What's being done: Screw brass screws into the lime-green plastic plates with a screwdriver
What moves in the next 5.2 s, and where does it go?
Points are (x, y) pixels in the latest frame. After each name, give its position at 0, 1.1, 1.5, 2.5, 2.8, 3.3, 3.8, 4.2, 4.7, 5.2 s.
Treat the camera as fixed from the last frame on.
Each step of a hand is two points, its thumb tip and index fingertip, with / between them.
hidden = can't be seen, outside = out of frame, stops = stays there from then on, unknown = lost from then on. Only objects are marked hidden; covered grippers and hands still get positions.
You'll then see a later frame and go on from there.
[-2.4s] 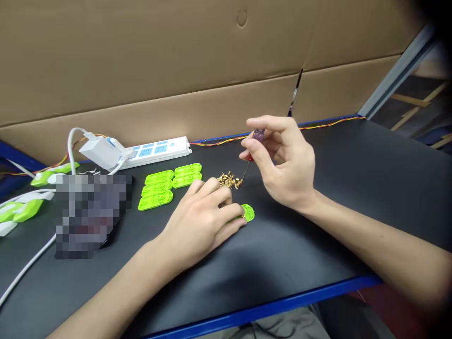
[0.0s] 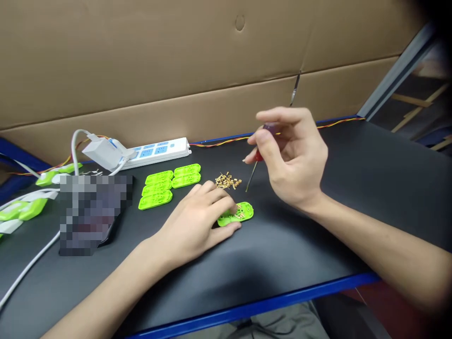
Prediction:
small screwdriver with purple and red handle: (260, 152) (257, 146) (255, 147) (252, 149) (245, 157) (241, 163) stops
lime-green plastic plate: (236, 215) (229, 152) stops
lime-green plastic plate: (186, 180) (186, 180) (186, 180) (215, 207) (231, 212) stops
left hand: (238, 223)/(232, 216) (231, 155)/(228, 149) (206, 154)/(204, 154) (227, 210)/(220, 204) (243, 214)/(233, 203) (229, 193)/(229, 189) (226, 197)/(224, 197) stops
right hand: (259, 139)/(257, 124) (252, 140)/(247, 127) (249, 141)/(245, 130) (252, 142)/(246, 128) (246, 151)/(241, 137) (242, 156)/(240, 141) (244, 153)/(243, 139) (243, 154)/(242, 141) (242, 155)/(239, 146) (245, 153)/(246, 143)

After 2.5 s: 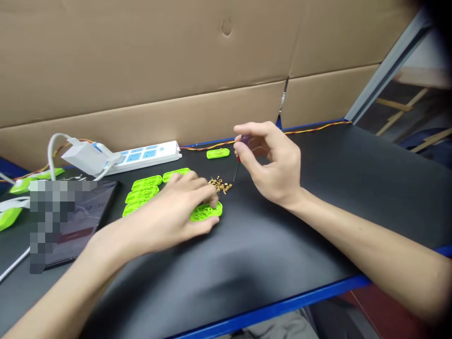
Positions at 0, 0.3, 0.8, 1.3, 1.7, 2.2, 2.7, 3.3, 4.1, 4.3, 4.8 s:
small screwdriver with purple and red handle: (240, 154) (234, 163) (229, 169) (232, 166) (230, 166) (228, 167) (229, 165) (227, 172) (225, 174) (222, 174) (220, 169)
lime-green plastic plate: (205, 213) (221, 219) (219, 223) stops
left hand: (217, 216)/(210, 210) (233, 220)/(223, 208) (220, 198)/(220, 194) (217, 202)/(215, 202) (217, 203)/(215, 201) (213, 201)/(214, 199) (215, 200)/(213, 202) (217, 199)/(214, 200) (216, 200)/(214, 202) (218, 200)/(216, 203) (222, 201)/(219, 204)
right hand: (240, 147)/(234, 133) (234, 157)/(229, 142) (230, 162)/(227, 146) (232, 159)/(230, 144) (231, 159)/(230, 147) (231, 160)/(227, 151) (233, 159)/(233, 148) (231, 166)/(231, 156) (228, 171)/(226, 158) (228, 172)/(218, 152) (221, 169)/(205, 145)

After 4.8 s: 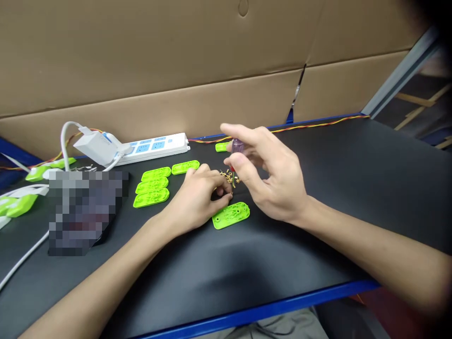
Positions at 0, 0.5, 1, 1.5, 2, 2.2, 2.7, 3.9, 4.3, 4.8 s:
left hand: (231, 194)/(227, 197) (230, 195)/(228, 198) (231, 196)/(227, 197) (231, 195)/(228, 198) (232, 195)/(227, 198) (232, 195)/(229, 197) (232, 195)/(228, 198) (216, 188)/(220, 187) (222, 186)/(219, 189) (217, 179)/(222, 178)
right hand: (235, 160)/(221, 134) (239, 156)/(225, 126) (238, 160)/(223, 122) (238, 159)/(222, 124) (234, 163)/(218, 130) (236, 162)/(219, 132) (240, 161)/(222, 126) (241, 166)/(226, 136) (240, 166)/(225, 138) (240, 164)/(225, 140)

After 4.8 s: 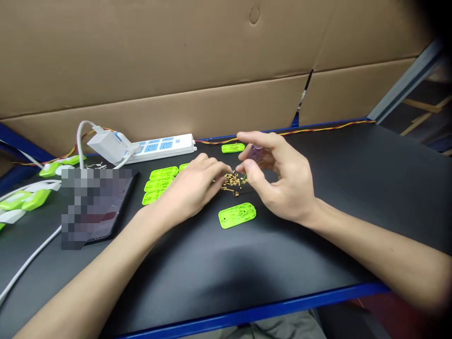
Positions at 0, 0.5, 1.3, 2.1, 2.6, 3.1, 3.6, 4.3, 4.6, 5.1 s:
left hand: (224, 179)/(228, 179) (229, 193)/(228, 196) (226, 198)/(223, 199) (226, 193)/(223, 197) (230, 194)/(223, 199) (231, 195)/(223, 199) (233, 194)/(229, 198) (234, 195)/(232, 198) stops
right hand: (249, 165)/(237, 140) (250, 165)/(237, 139) (249, 166)/(237, 139) (249, 166)/(237, 139) (248, 165)/(236, 140) (248, 164)/(235, 140) (248, 162)/(232, 132) (241, 166)/(234, 138) (248, 160)/(230, 132) (246, 163)/(232, 130)

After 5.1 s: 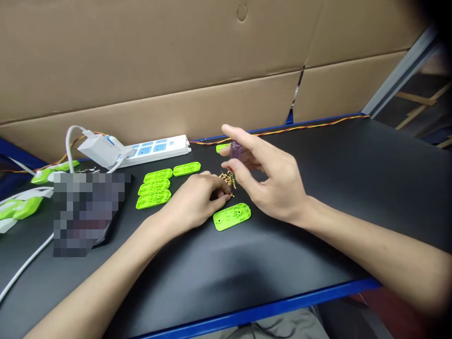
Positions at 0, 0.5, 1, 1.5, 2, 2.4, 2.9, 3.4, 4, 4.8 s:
right hand: (237, 164)/(220, 131) (237, 167)/(219, 135) (230, 170)/(217, 145) (238, 167)/(220, 134) (238, 165)/(221, 134) (238, 168)/(220, 135) (232, 168)/(218, 136) (234, 159)/(215, 131) (223, 165)/(220, 147) (224, 168)/(220, 144)

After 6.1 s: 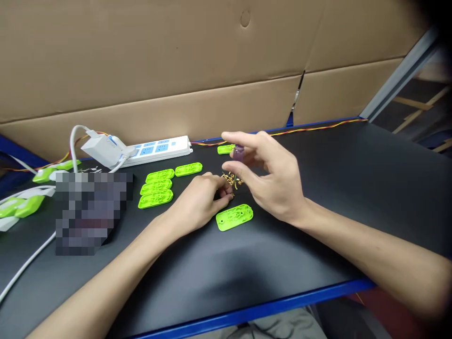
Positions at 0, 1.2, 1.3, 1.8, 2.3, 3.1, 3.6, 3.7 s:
right hand: (230, 166)/(223, 139) (232, 165)/(222, 145) (233, 166)/(223, 145) (227, 168)/(228, 147) (233, 168)/(226, 144) (228, 168)/(226, 146) (233, 166)/(218, 140) (233, 166)/(220, 142)

